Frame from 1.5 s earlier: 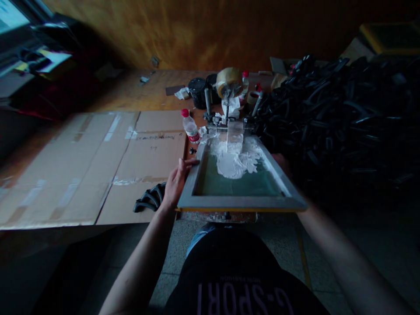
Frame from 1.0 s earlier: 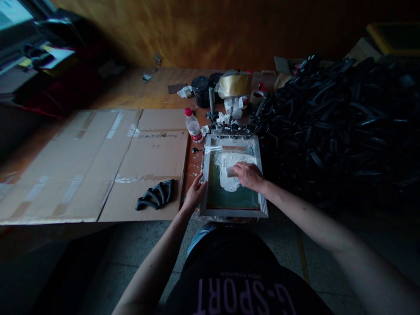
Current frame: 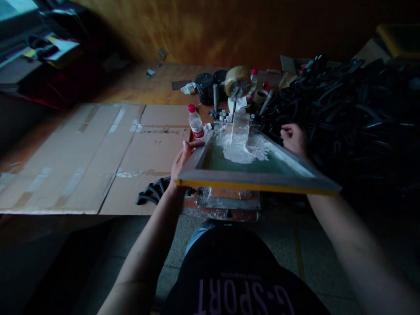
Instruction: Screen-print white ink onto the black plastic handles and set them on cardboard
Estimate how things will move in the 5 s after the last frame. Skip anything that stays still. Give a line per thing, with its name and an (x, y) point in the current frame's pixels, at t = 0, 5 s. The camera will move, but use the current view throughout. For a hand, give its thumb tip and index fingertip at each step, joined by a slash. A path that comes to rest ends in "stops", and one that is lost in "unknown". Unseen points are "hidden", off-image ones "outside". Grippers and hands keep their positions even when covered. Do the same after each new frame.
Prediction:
aluminium screen-printing frame: (246, 159) (265, 122)
left hand: (187, 143)/(203, 146) (236, 180)/(230, 180)

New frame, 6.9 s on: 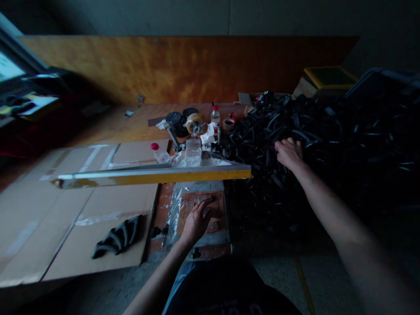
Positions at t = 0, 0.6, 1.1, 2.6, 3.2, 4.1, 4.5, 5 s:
aluminium screen-printing frame: (177, 170) (177, 170) (186, 212) (208, 169) (186, 160) stops
black plastic handle: (209, 207) (190, 208) hidden (179, 218) (120, 235) (103, 243) (65, 272) (73, 258)
left hand: (212, 210)/(213, 202) (138, 187)/(144, 181) (145, 207)/(160, 204) (122, 178)/(147, 172) (155, 226)/(166, 236) (138, 232)/(148, 246) (98, 257)/(121, 258) (107, 244)/(114, 261)
right hand: (280, 150)/(277, 152) (201, 207)/(195, 207) (230, 184)/(225, 182) unknown

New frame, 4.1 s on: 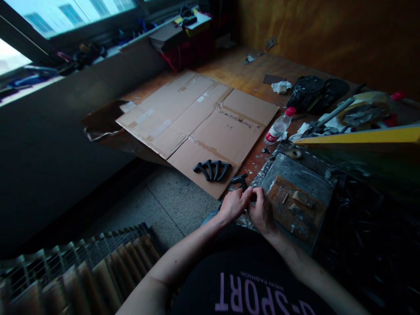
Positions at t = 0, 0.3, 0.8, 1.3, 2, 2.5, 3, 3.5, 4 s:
bunch of black plastic handles: (213, 170) (213, 170) (213, 168) (215, 158) (213, 155) (212, 153) (211, 150) (212, 147) (215, 107)
black plastic handle: (239, 181) (195, 174) (193, 164) (196, 149) (194, 146) (194, 145) (195, 145) (197, 142) (202, 101)
left hand: (251, 187)/(247, 202) (204, 176)/(211, 186) (204, 168)/(203, 183) (205, 159)/(199, 165) (211, 164)/(212, 162) (210, 164)/(211, 163) (218, 172)/(216, 161) (218, 170)/(217, 162) (220, 132)/(218, 125)
right hand: (245, 195)/(248, 196) (230, 187)/(229, 182) (223, 173)/(223, 170) (223, 173)/(225, 166) (222, 171)/(224, 166) (221, 169)/(223, 164) (222, 172)/(221, 166) (221, 173)/(220, 171) (219, 154)/(221, 145)

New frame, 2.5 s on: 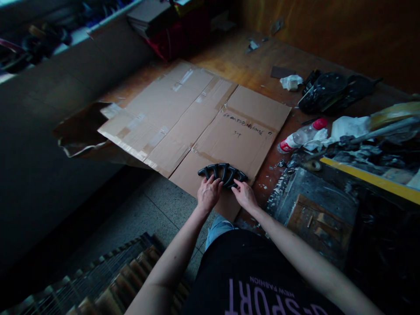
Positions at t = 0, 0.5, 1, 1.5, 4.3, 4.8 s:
bunch of black plastic handles: (226, 174) (225, 172) (225, 168) (229, 114) (339, 141) (339, 141)
black plastic handle: (207, 171) (207, 170) (208, 164) (212, 110) (257, 109) (257, 109)
black plastic handle: hidden hidden hidden hidden (371, 242) (405, 274)
left hand: (221, 183)/(220, 180) (230, 191)/(227, 178) (229, 188)/(226, 177) (228, 142)/(225, 133) unknown
right hand: (233, 188)/(234, 180) (235, 191)/(233, 183) (234, 192)/(232, 189) (228, 168)/(230, 157) (368, 246)/(370, 235) outside/(409, 269)

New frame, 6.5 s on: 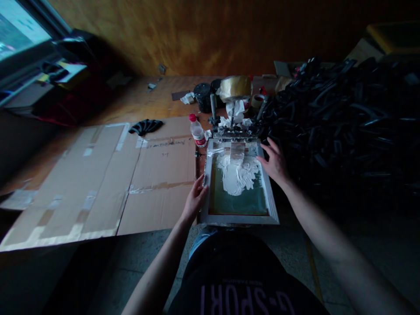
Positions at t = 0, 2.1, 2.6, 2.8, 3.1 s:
aluminium screen-printing frame: (238, 181) (257, 128) (257, 128) (257, 128) (239, 180)
right hand: (258, 157)/(259, 146) (270, 183)/(265, 183) (248, 179)/(242, 176) (240, 184)/(234, 181) (265, 157)/(263, 150)

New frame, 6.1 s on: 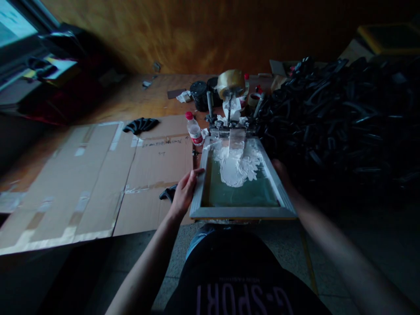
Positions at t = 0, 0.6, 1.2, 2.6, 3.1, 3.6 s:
aluminium screen-printing frame: (239, 178) (233, 178) (238, 178) (250, 119) (250, 119) (241, 173)
ink-covered squeegee: (237, 141) (239, 186) (238, 141) hidden hidden (238, 134)
left hand: (196, 172)/(202, 169) (207, 186)/(204, 179) (197, 174)/(200, 170) unknown

